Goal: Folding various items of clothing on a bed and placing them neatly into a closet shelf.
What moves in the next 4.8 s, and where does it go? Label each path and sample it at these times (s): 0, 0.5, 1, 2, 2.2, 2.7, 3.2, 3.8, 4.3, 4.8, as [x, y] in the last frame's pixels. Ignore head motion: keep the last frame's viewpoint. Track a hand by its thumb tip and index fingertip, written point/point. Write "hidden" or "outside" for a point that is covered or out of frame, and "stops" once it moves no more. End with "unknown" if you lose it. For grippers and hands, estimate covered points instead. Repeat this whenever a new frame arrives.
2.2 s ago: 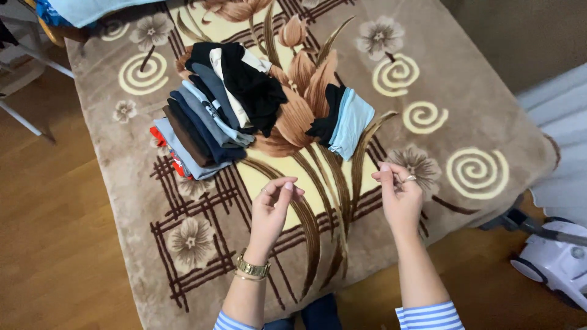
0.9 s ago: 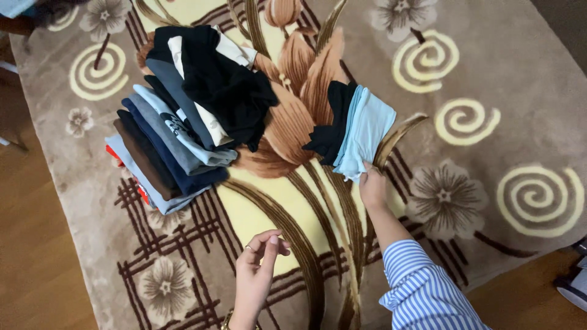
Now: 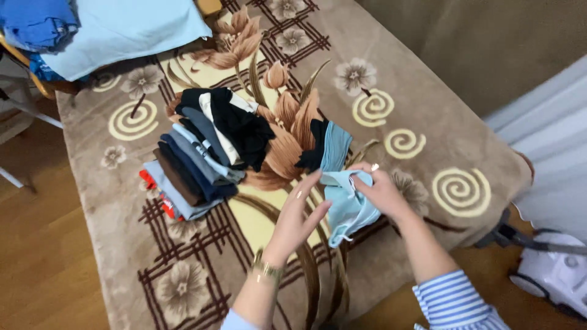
light blue baby pants: [349, 202] [310, 282] [276, 303] [329, 218] [376, 156] outside [304, 287] outside [330, 329] outside
left hand: [330, 204]/[322, 171] [305, 263]/[310, 246] [161, 322]/[170, 300] [157, 156]/[145, 162] [192, 272]/[239, 192] [206, 292]/[204, 292] outside/[125, 311] unknown
right hand: [351, 177]/[345, 167] [335, 263]/[338, 232] outside/[386, 315] [515, 274]/[547, 263] outside outside outside unknown

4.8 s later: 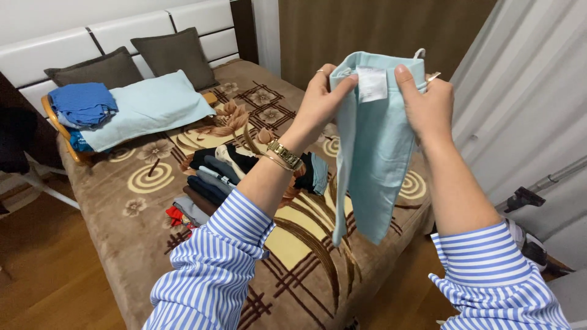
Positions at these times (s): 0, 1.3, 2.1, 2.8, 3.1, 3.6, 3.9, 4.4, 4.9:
light blue baby pants: [376, 142] [366, 140] [327, 162] [309, 239] [304, 257] [299, 244] stops
left hand: [355, 78]/[347, 82] [363, 47]/[355, 58] [253, 109]/[250, 112] [242, 221]/[242, 221] [242, 250]/[241, 253] [252, 272]/[254, 269] [290, 251]/[292, 242] [294, 246]/[292, 235] [292, 247]/[290, 236]
right hand: [399, 71]/[407, 97] [378, 153]/[390, 174] [406, 201]/[408, 193] [384, 248]/[378, 240] [369, 254]/[364, 245] [343, 266]/[341, 263] [314, 250]/[308, 246] [303, 239]/[303, 236] [294, 238]/[293, 232]

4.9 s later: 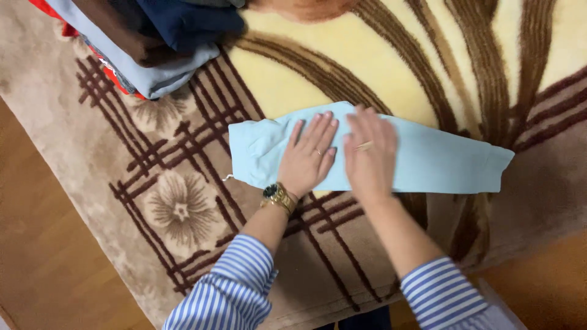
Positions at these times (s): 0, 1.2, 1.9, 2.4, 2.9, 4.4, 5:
light blue baby pants: [353, 151] [363, 151] [358, 159] [427, 184] [437, 164] [438, 154] [429, 152]
left hand: [336, 149]/[340, 121] [265, 143]/[251, 114] [255, 162]/[246, 166] [343, 195]/[319, 186] [420, 229]/[439, 209] [413, 141]/[418, 112] [364, 120]/[358, 92]
right hand: [345, 136]/[347, 118] [439, 157]/[454, 129] [440, 159]/[458, 127] [367, 208]/[375, 158] [478, 161]/[491, 151] [490, 144]/[512, 113] [498, 148]/[523, 117]

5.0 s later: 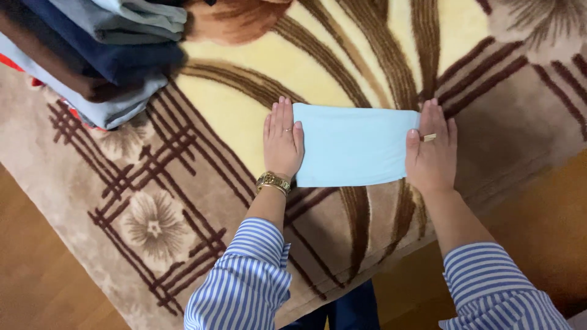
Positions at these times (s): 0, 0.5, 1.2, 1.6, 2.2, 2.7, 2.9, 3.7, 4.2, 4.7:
light blue baby pants: [358, 145] [356, 150] [357, 147] [357, 150] [365, 160] [405, 235] outside hidden hidden hidden
left hand: [298, 124]/[289, 100] [275, 156]/[279, 159] [319, 144]/[313, 152] [321, 146]/[314, 156] [319, 151]/[313, 158] [314, 199]/[308, 198] [306, 261]/[304, 250] unknown
right hand: [412, 132]/[426, 103] [472, 152]/[430, 161] [405, 143]/[400, 139] [396, 147]/[399, 147] [419, 165]/[420, 167] [521, 273]/[502, 278] outside unknown

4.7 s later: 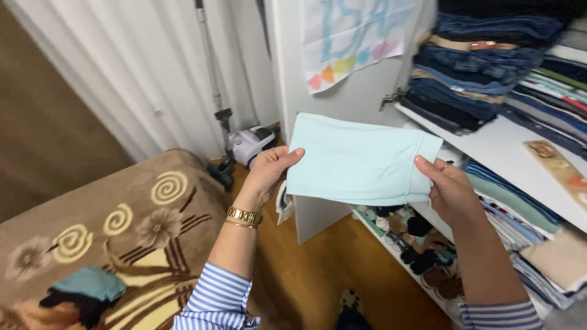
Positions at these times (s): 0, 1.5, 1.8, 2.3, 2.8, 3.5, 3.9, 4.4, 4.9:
light blue baby pants: [361, 161] outside outside outside outside outside outside outside outside
left hand: [301, 155]/[301, 159] outside outside outside outside outside outside outside [445, 17]/[454, 21]
right hand: [414, 153]/[410, 159] outside outside outside outside outside outside outside [547, 30]/[537, 30]

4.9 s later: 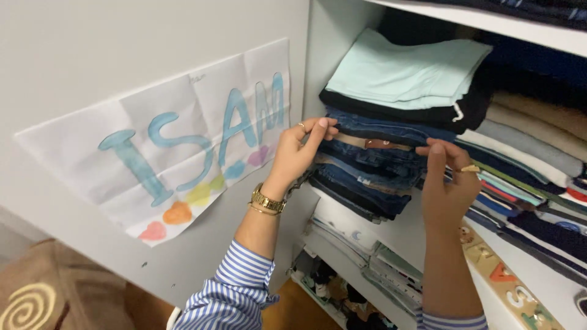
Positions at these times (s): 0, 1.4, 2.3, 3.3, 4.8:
left hand: [324, 122]/[337, 123] outside/[106, 313] outside unknown
right hand: [440, 147]/[430, 141] [247, 232]/[241, 213] outside outside outside

